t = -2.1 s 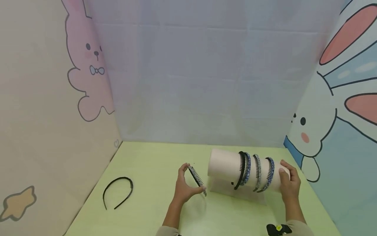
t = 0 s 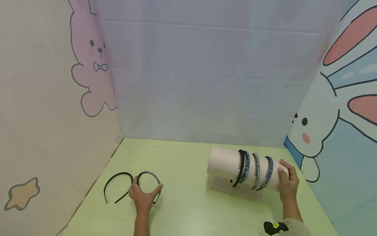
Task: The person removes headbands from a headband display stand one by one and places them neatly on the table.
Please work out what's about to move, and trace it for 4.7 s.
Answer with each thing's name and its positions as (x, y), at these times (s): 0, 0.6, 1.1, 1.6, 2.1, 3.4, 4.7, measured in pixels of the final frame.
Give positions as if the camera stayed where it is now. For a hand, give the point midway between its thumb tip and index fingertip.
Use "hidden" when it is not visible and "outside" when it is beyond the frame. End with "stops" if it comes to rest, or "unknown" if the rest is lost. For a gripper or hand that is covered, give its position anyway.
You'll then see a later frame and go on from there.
silver rhinestone toothed headband: (149, 184) (147, 185) (147, 183) (147, 182) (145, 181) (141, 182) (140, 182)
left hand: (148, 181) (146, 182) (146, 180) (146, 180) (145, 179) (143, 179) (164, 170)

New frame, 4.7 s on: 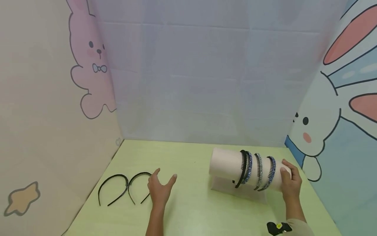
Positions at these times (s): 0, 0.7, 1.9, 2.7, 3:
left hand: (166, 172) (184, 161) (229, 163) (239, 156) (243, 155)

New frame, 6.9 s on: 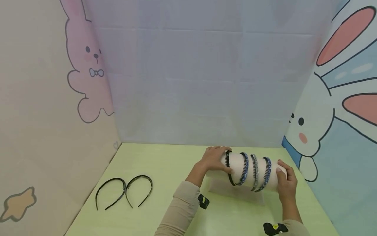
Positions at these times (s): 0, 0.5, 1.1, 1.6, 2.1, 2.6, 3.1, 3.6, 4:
black toothed headband: (229, 168) (228, 168) (226, 167) (224, 167) (223, 166) (221, 165) (219, 165) stops
left hand: (232, 160) (230, 161) (229, 160) (227, 160) (226, 160) (224, 161) (222, 161) (220, 160) (219, 160)

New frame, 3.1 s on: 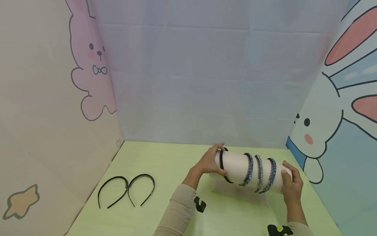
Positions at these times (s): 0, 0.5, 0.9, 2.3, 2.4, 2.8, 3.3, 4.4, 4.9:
black toothed headband: (223, 165) (221, 165) (220, 165) (215, 164) (215, 164) (213, 164) (211, 165) (209, 166) (208, 172)
left hand: (226, 161) (224, 160) (223, 160) (217, 158) (216, 158) (214, 158) (212, 159) (209, 161) (205, 167)

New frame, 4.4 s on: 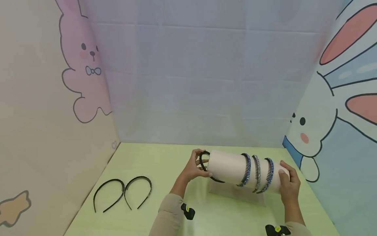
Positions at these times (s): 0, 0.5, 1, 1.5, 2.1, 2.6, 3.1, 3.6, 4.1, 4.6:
black toothed headband: (207, 167) (205, 173) (200, 177) (191, 179) (180, 186) (174, 187) (167, 189) (165, 189) (165, 191) (166, 192)
left hand: (207, 162) (203, 168) (195, 172) (188, 174) (179, 175) (175, 177) (170, 181) (168, 180) (168, 181) (170, 183)

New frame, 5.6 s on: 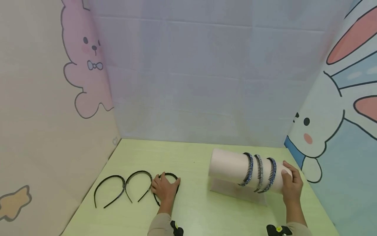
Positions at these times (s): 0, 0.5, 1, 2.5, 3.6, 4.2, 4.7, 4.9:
left hand: (170, 176) (172, 173) (184, 172) (201, 157) (222, 158) (227, 159) (229, 160) (232, 160)

